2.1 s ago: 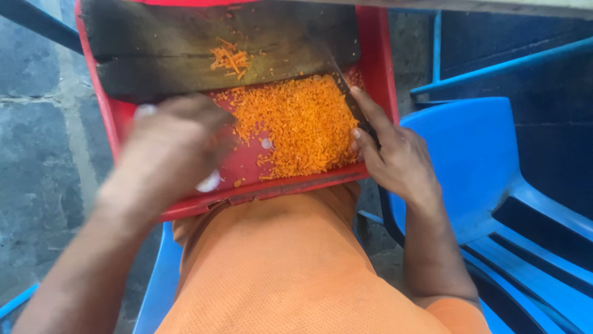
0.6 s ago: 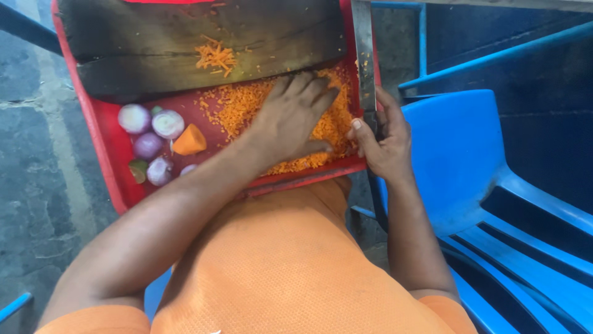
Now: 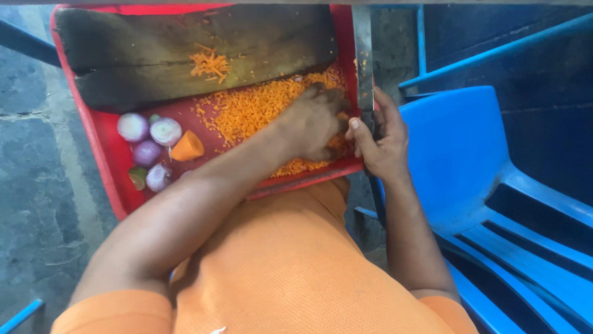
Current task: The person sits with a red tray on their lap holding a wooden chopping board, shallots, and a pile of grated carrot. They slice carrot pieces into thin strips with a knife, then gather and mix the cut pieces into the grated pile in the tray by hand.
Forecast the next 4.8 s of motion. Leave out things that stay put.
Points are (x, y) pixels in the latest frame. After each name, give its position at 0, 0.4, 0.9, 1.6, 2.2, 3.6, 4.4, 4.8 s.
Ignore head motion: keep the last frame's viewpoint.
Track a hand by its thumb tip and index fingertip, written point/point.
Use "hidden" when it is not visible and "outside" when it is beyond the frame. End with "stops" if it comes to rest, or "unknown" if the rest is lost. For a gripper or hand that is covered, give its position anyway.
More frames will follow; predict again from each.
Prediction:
pile of grated carrot: (273, 116) (305, 126) (304, 130) (286, 124) (300, 127) (299, 127) (300, 128) (289, 126)
left hand: (334, 155)/(348, 128) (277, 159)/(294, 135) (279, 149)/(307, 121) (237, 73)/(230, 63) (268, 121)/(281, 113) (298, 137)/(308, 136) (299, 109)/(296, 104) (276, 87)/(270, 85)

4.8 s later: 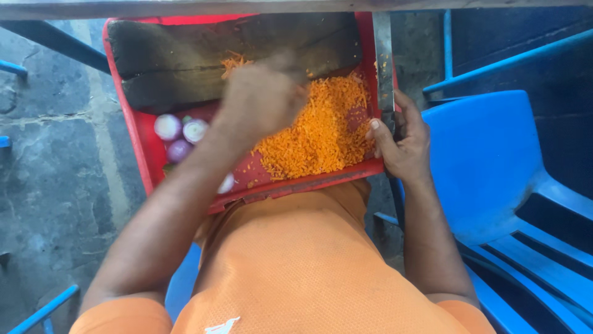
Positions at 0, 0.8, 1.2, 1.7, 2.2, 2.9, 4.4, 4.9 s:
left hand: (300, 91)/(294, 88) (293, 82)/(293, 83) (288, 89)/(287, 89) (255, 70)/(263, 51) (318, 94)/(315, 96) (302, 93)/(296, 91) (302, 84)/(302, 77) (296, 100)/(304, 100)

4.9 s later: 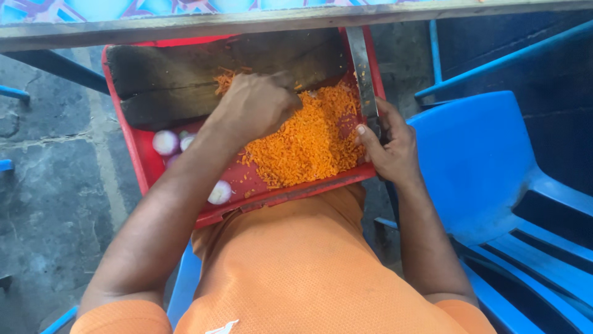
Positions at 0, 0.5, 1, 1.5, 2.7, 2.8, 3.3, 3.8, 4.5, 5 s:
pile of grated carrot: (305, 137) (309, 140) (299, 136) (313, 141) (289, 128) (304, 138) (297, 132) stops
left hand: (289, 110)/(296, 111) (303, 99)/(305, 98) (264, 84)/(253, 71) (315, 107)/(309, 109) (337, 162)/(338, 152) (308, 144)/(323, 134) (318, 165)/(335, 144) (311, 145)/(321, 140) (319, 150)/(324, 144) (254, 95)/(250, 90)

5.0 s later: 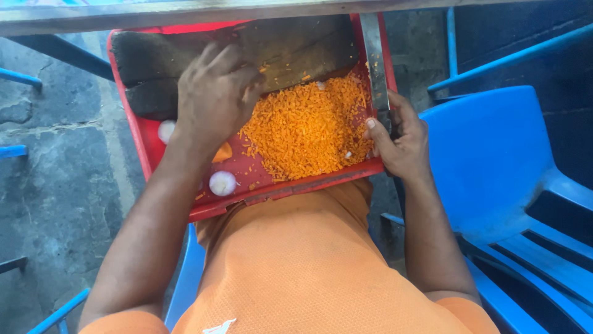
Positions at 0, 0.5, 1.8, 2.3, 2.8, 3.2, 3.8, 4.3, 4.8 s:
steel knife with black handle: (377, 85) (376, 84) (379, 85) (380, 87) (381, 86) (380, 85) (382, 85) (382, 85) (395, 103)
pile of grated carrot: (306, 128) (320, 127) (326, 127) (324, 126) (329, 126) (331, 126) (333, 128) (325, 125) (338, 123)
left hand: (262, 85)/(258, 80) (281, 150)/(285, 100) (292, 118)/(292, 114) (272, 105)/(276, 102) (294, 117)/(293, 117) (297, 121)/(297, 116) (320, 114)/(320, 103) (257, 74)/(259, 65) (341, 146)/(341, 143)
right hand: (369, 121)/(379, 92) (368, 119)/(379, 89) (370, 121)/(381, 91) (370, 121)/(380, 91) (372, 121)/(381, 90) (372, 120)/(382, 90) (375, 120)/(384, 91) (374, 120)/(384, 90) (380, 114)/(394, 90)

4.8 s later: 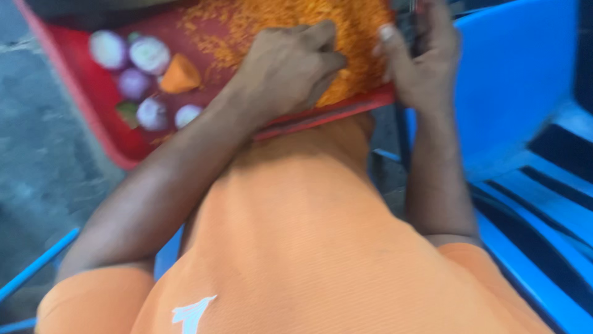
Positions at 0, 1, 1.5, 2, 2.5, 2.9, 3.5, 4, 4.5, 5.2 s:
steel knife with black handle: (408, 11) outside outside outside outside outside outside outside outside outside
carrot chunk: (180, 74) (180, 74) (180, 74) (180, 74) (180, 74) (180, 74) (180, 74) (180, 74) (219, 87) (263, 101)
pile of grated carrot: (334, 42) (325, 41) (321, 40) (327, 33) (320, 45) stops
left hand: (336, 72)/(337, 68) (287, 83)/(280, 69) outside (333, 72)/(321, 72) outside outside outside outside (264, 82)/(219, 3) (250, 72)/(234, 41)

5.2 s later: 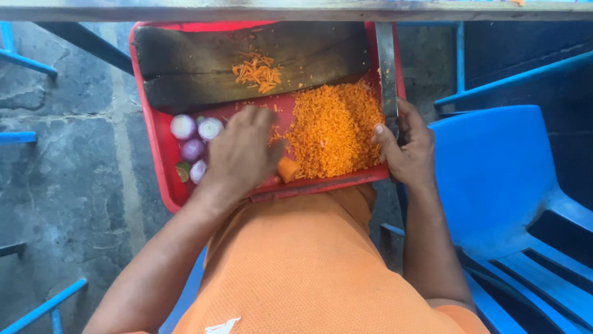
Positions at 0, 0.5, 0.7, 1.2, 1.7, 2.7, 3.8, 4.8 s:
carrot chunk: (287, 169) (293, 169) (287, 173) (258, 163) (218, 150) stops
pile of grated carrot: (335, 130) (338, 129) (336, 130) (336, 130) (348, 130) (334, 131) (334, 131) (339, 129)
left hand: (278, 147)/(269, 124) (279, 165)/(299, 156) (271, 176)/(287, 166) (264, 162)/(259, 133) (329, 132)/(334, 119) (274, 70)/(275, 59) (279, 132)/(268, 109) (307, 170)/(307, 141)

